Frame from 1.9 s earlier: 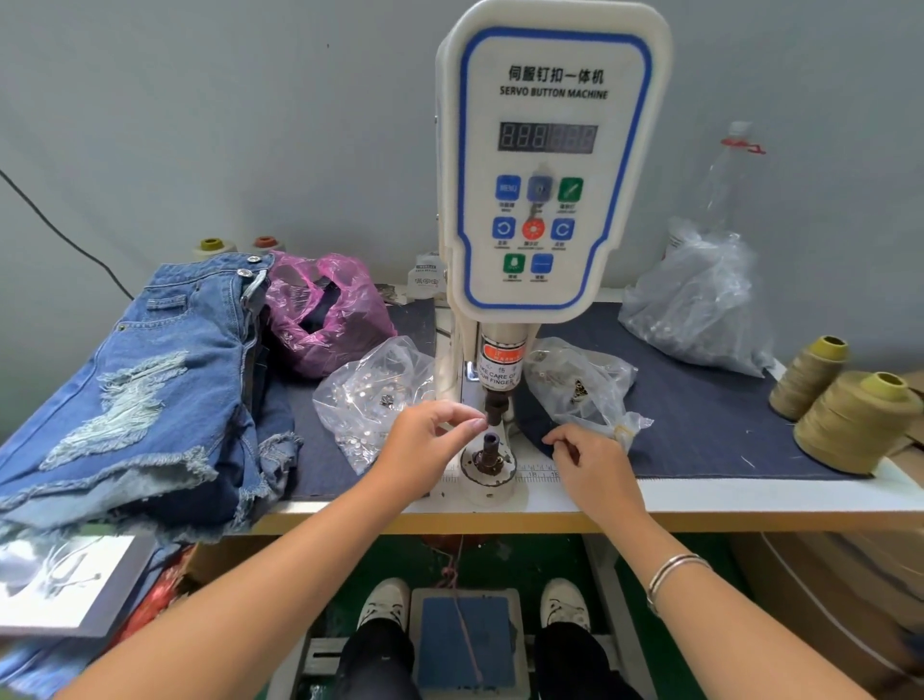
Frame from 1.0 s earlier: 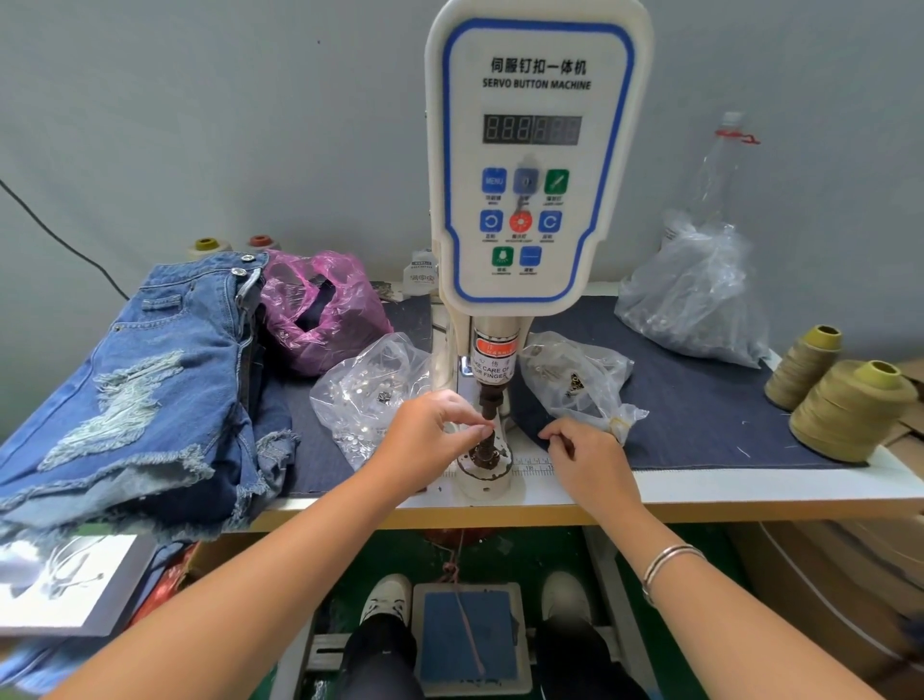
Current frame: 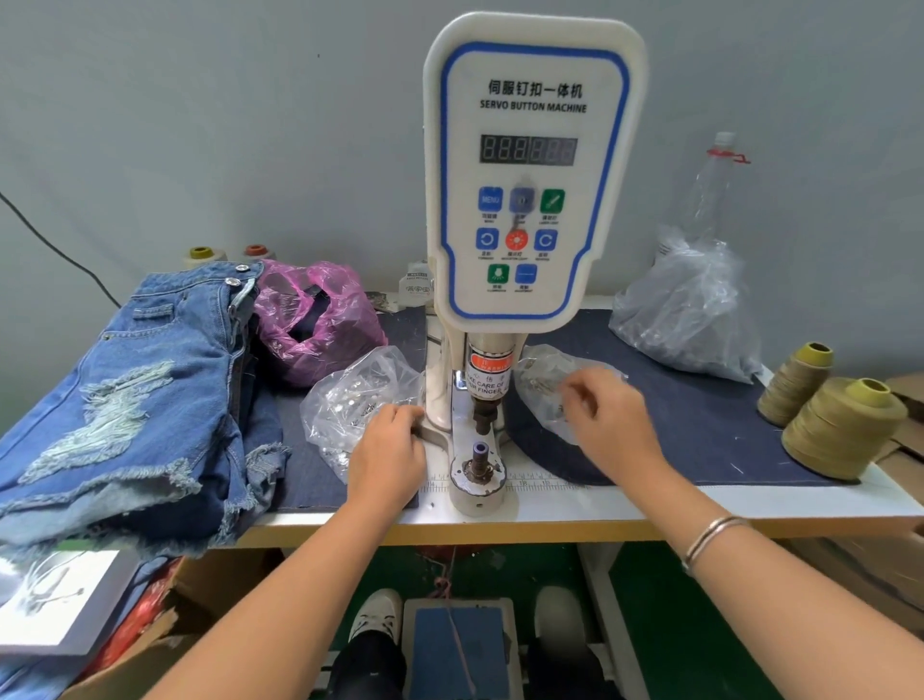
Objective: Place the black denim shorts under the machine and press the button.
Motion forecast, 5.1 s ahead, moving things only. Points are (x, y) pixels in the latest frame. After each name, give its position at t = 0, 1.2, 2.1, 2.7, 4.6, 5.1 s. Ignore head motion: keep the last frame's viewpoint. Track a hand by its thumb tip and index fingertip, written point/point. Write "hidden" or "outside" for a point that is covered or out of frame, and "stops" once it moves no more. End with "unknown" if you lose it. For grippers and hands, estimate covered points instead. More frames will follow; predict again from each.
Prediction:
right hand: (565, 389)/(560, 392) (562, 395)/(560, 393) (538, 382)/(540, 398) (485, 436)/(465, 445) unknown

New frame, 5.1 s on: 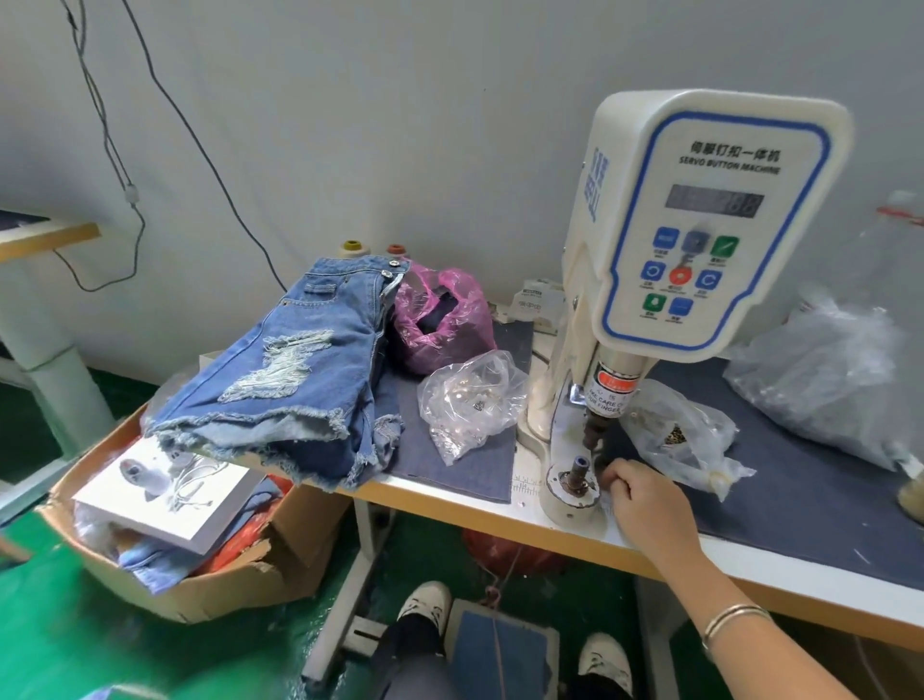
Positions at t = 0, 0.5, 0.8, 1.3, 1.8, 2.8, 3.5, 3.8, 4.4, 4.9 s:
black denim shorts: hidden hidden (499, 489) (472, 448) (353, 350) (332, 341) (332, 345) (357, 390) (359, 380) (359, 380)
navy fabric strip: (436, 310) (436, 310) (436, 310) hidden hidden hidden (442, 295) (445, 238) (443, 340) (430, 378)

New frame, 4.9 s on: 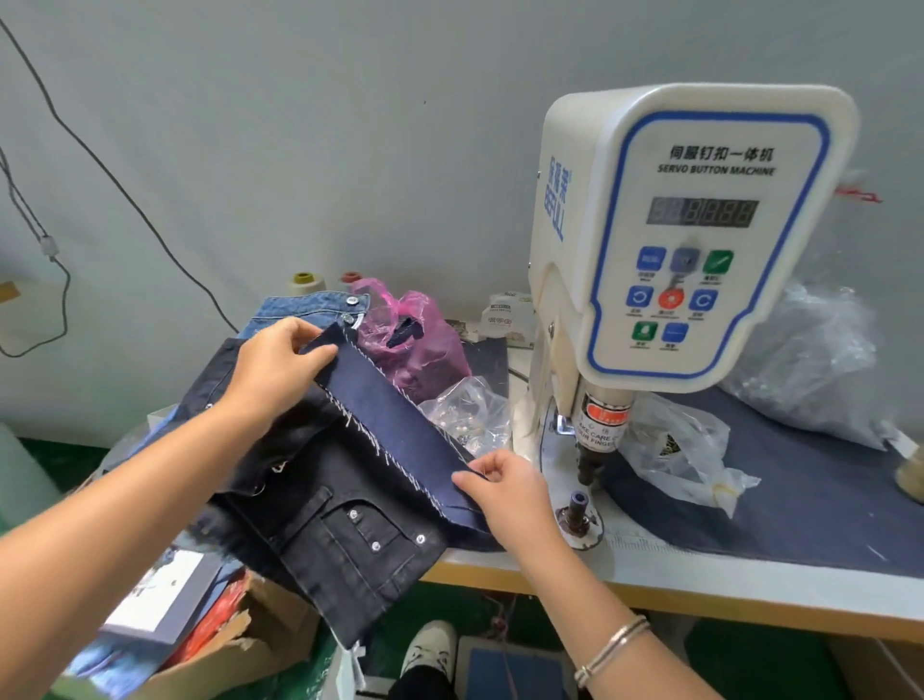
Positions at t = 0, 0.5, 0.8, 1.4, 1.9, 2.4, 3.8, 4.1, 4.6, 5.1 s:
black denim shorts: (296, 483) (296, 483) (296, 483) (296, 483) (296, 483) (296, 483) (352, 519) (362, 516) (380, 523) (448, 589)
navy fabric strip: (401, 426) (402, 428) (404, 437) (395, 440) (402, 439) (423, 466) (464, 501) (464, 506) (491, 508) (523, 527)
navy fabric strip: hidden hidden (371, 374) (252, 363) (336, 372) (470, 367) (493, 420) stops
left hand: (332, 344)/(322, 336) (331, 344)/(321, 346) (305, 297)/(310, 290) (362, 380)/(368, 378) (345, 370)/(344, 372) (474, 346)/(476, 344) (445, 387)/(427, 392) (426, 361)/(443, 363) (470, 446)/(442, 452) (465, 486)/(443, 470)
right hand: (454, 471)/(466, 477) (463, 446)/(471, 469) (440, 430)/(455, 431) (467, 477)/(485, 490) (457, 487)/(469, 499) (453, 493)/(460, 465) (499, 529)/(484, 528) (500, 533)/(487, 535) (524, 513)/(503, 508) (576, 525)/(562, 515)

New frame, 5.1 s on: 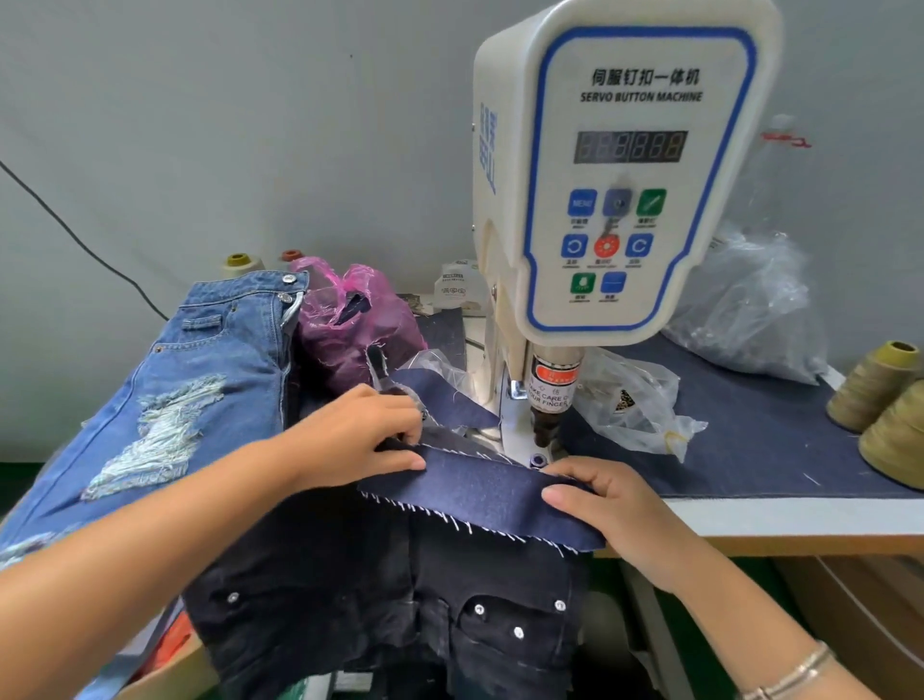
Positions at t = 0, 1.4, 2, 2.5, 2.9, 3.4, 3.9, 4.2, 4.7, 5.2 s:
black denim shorts: (397, 570) (475, 587) (497, 591) (521, 612) (515, 582) (524, 570) (535, 573) (537, 589) (523, 586) (518, 577)
navy fabric strip: (484, 495) (504, 500) (515, 480) (521, 524) (525, 472) (528, 463) (527, 467) (536, 480) (529, 473) (527, 468)
left hand: (423, 461)/(399, 447) (412, 470)/(426, 466) (480, 460)/(484, 478) (497, 489)/(485, 513) (501, 453)/(494, 473) (504, 440)/(509, 463) (503, 445)/(502, 467) (509, 452)/(503, 472) (505, 449)/(503, 472) (507, 445)/(510, 466)
right hand: (535, 487)/(520, 479) (608, 505)/(578, 475) (571, 468)/(562, 436) (579, 503)/(576, 486) (570, 454)/(573, 437) (571, 437)/(579, 421) (576, 440)/(577, 417) (581, 454)/(581, 428) (577, 447)/(582, 431) (574, 446)/(582, 433)

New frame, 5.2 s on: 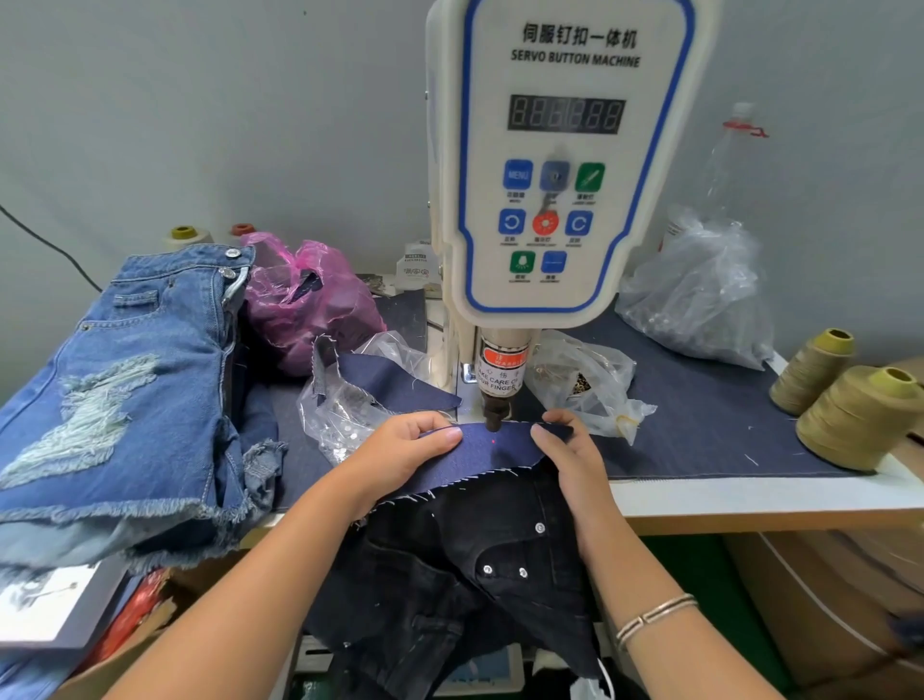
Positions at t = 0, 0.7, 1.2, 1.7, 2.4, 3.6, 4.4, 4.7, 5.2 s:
black denim shorts: (455, 563) (458, 570) (459, 569) (452, 572) stops
navy fabric strip: (481, 452) (479, 455) (478, 455) (477, 456) (469, 477) (482, 495) stops
clear plastic bag with warning triangle: (582, 382) (582, 382) (582, 382) (582, 382) (570, 380) (564, 377) stops
small brass button: hidden hidden hidden (489, 443) (472, 471) (483, 490) stops
left hand: (461, 429)/(462, 449) (463, 433)/(455, 450) (461, 435)/(452, 451) (463, 437)/(449, 452) (453, 435)/(407, 456) (463, 442)/(427, 467) (463, 442)/(422, 467) stops
right hand: (529, 429)/(537, 416) (530, 431)/(539, 419) (530, 431)/(539, 417) (527, 432)/(538, 419) (592, 375)/(584, 378) (569, 382)/(578, 377) (582, 384)/(577, 380) (574, 383)/(575, 378) (586, 379)/(585, 370)

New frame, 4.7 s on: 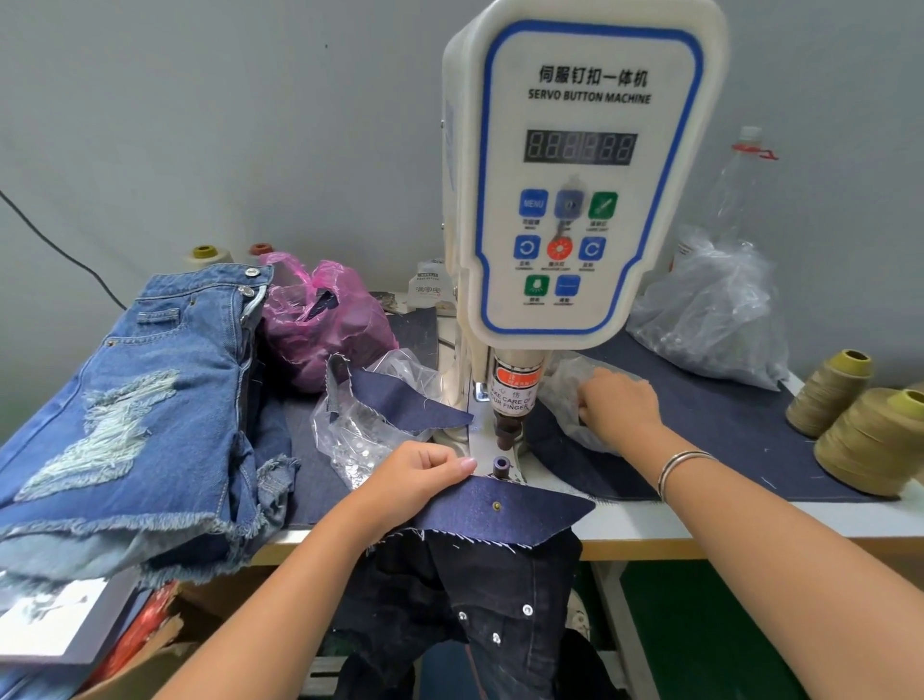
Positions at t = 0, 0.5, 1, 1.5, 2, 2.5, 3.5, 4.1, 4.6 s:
clear plastic bag with warning triangle: (573, 397) (574, 397) (589, 395) (589, 403) (581, 406) (586, 402) (589, 400) (596, 399) (596, 399)
small brass button: (497, 505) (497, 505) (496, 503) (498, 502) (498, 502) (497, 501) (498, 501) (514, 495) (518, 504)
left hand: (473, 460)/(432, 485) (476, 459)/(431, 485) (474, 457)/(432, 482) (474, 458)/(432, 485) (474, 457)/(432, 484) (475, 455)/(430, 484) (478, 459)/(461, 483) (494, 443)/(504, 457) (499, 445)/(508, 452)
right hand: (586, 402)/(587, 397) (597, 398)/(596, 389) (609, 371)/(604, 389) (575, 409)/(603, 374) (564, 418)/(565, 381) (587, 389)/(584, 398) (586, 365)/(582, 377) (491, 456)/(496, 453) (500, 459)/(499, 445)

